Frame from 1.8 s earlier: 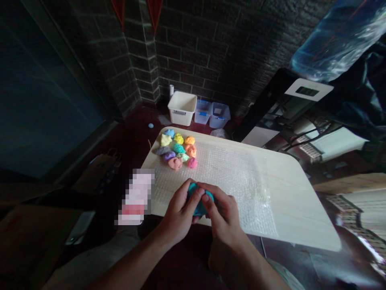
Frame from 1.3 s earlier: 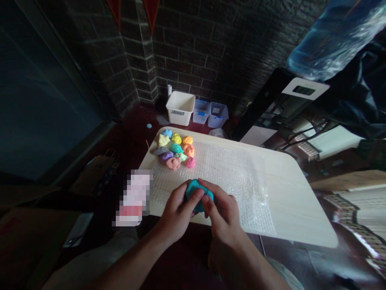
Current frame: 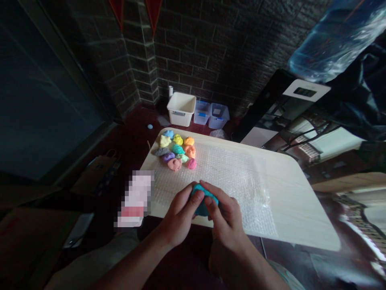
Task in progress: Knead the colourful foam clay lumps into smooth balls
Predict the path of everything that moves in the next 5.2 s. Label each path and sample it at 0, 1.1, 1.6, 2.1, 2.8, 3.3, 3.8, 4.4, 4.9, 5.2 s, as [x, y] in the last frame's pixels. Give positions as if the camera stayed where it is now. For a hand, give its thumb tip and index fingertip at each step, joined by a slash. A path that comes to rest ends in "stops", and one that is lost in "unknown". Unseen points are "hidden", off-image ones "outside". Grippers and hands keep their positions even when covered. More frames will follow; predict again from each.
teal foam clay lump: [203, 199] [205, 193] [206, 195] [206, 199] [201, 194] [202, 196] [201, 199] [204, 204] [198, 205] [200, 207]
left hand: [204, 190]/[206, 200] [205, 191]/[206, 193] [208, 192]/[207, 197] [210, 193]/[207, 200] [205, 189]/[203, 197] [207, 190]/[204, 200] [208, 193]/[206, 199] [212, 195]/[210, 204] [208, 193]/[210, 202] [210, 193]/[215, 200]
right hand: [207, 200]/[199, 185] [208, 199]/[205, 179] [209, 198]/[204, 182] [209, 195]/[201, 183] [206, 198]/[205, 177] [204, 201]/[201, 183] [206, 200]/[199, 184] [213, 193]/[203, 182] [207, 197]/[195, 184] [208, 197]/[196, 188]

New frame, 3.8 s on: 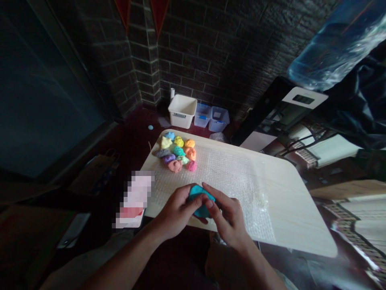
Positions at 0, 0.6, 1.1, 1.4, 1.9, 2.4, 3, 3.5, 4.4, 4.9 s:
teal foam clay lump: [201, 201] [204, 206] [199, 207] [201, 209] [198, 200] [198, 202] [198, 204] [202, 188] [200, 182] [203, 187]
left hand: [208, 195]/[206, 201] [212, 197]/[210, 207] [208, 195]/[210, 204] [211, 196]/[215, 203] [202, 188]/[201, 197] [203, 189]/[201, 200] [205, 192]/[205, 199] [202, 188]/[202, 185] [196, 182]/[199, 182] [206, 191]/[206, 190]
right hand: [206, 202]/[200, 187] [213, 195]/[204, 185] [208, 199]/[197, 186] [209, 199]/[197, 190] [207, 198]/[199, 183] [206, 203]/[198, 185] [204, 203]/[195, 187] [208, 191]/[206, 183] [202, 198]/[202, 186] [206, 191]/[205, 189]

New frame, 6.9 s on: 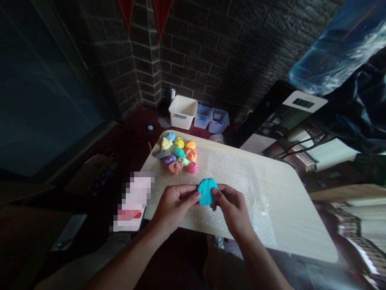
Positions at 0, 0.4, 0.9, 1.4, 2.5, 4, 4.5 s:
teal foam clay lump: [207, 192] [202, 190] [195, 193] [203, 209] [200, 199] [200, 204] [201, 203]
left hand: [206, 193]/[208, 189] [201, 189]/[201, 186] [199, 187]/[194, 176] [210, 208]/[208, 193] [203, 193]/[204, 196] [207, 197]/[200, 202] [208, 198]/[206, 202]
right hand: [212, 189]/[208, 191] [206, 199]/[206, 186] [203, 207]/[206, 183] [189, 230]/[193, 188] [210, 204]/[210, 188] [207, 206]/[207, 217] [210, 202]/[210, 216]

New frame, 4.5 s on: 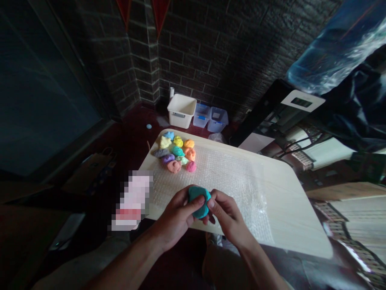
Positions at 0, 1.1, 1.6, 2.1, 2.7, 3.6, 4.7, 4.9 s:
teal foam clay lump: [199, 201] [197, 196] [197, 196] [198, 197] [199, 197] [198, 202] [206, 197] [205, 202]
right hand: [208, 200]/[208, 214] [212, 194]/[208, 194] [209, 195]/[207, 192] [210, 196]/[209, 197] [211, 198]/[210, 196] [208, 204]/[204, 186] [211, 198]/[208, 182] [209, 200]/[204, 185]

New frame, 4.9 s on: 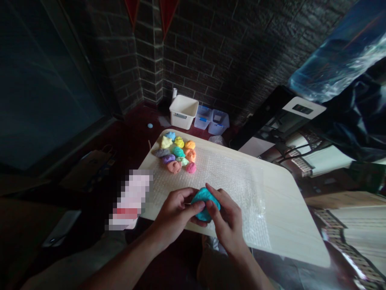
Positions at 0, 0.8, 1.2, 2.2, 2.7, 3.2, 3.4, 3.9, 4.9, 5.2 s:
teal foam clay lump: [205, 204] [205, 212] [203, 204] [200, 199] [204, 198] [200, 195] [200, 196] [199, 194] [203, 207] [206, 213]
left hand: [210, 201]/[209, 200] [214, 211]/[211, 208] [207, 202]/[206, 196] [206, 200]/[201, 203] [207, 199]/[201, 206] [203, 193]/[202, 194] [206, 194]/[205, 195] [207, 195]/[203, 197] [213, 207]/[207, 207] [216, 215]/[210, 215]
right hand: [209, 202]/[205, 186] [207, 205]/[200, 197] [209, 198]/[206, 193] [206, 196]/[203, 196] [204, 199]/[202, 195] [207, 201]/[207, 181] [206, 203]/[207, 181] [205, 205]/[205, 183] [207, 206]/[203, 195] [206, 211]/[199, 203]

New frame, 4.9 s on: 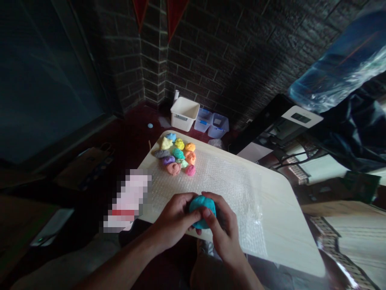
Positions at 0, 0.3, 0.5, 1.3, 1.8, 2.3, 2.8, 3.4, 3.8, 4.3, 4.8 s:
teal foam clay lump: [202, 211] [205, 217] [205, 216] [205, 214] [201, 214] [202, 215] [206, 202] [202, 192] stops
left hand: [212, 211]/[206, 211] [215, 220]/[209, 219] [215, 221]/[208, 217] [207, 201]/[205, 210] [203, 199]/[203, 204] [203, 199]/[203, 200] [198, 190]/[199, 197] [199, 190]/[196, 194] [204, 198]/[202, 196] stops
right hand: [206, 210]/[202, 198] [205, 215]/[198, 206] [204, 215]/[198, 204] [209, 203]/[201, 197] [203, 201]/[197, 200] [207, 199]/[203, 201] [217, 194]/[212, 194] [214, 193]/[207, 186] [208, 199]/[205, 196] [205, 202]/[203, 202] [208, 199]/[202, 198]

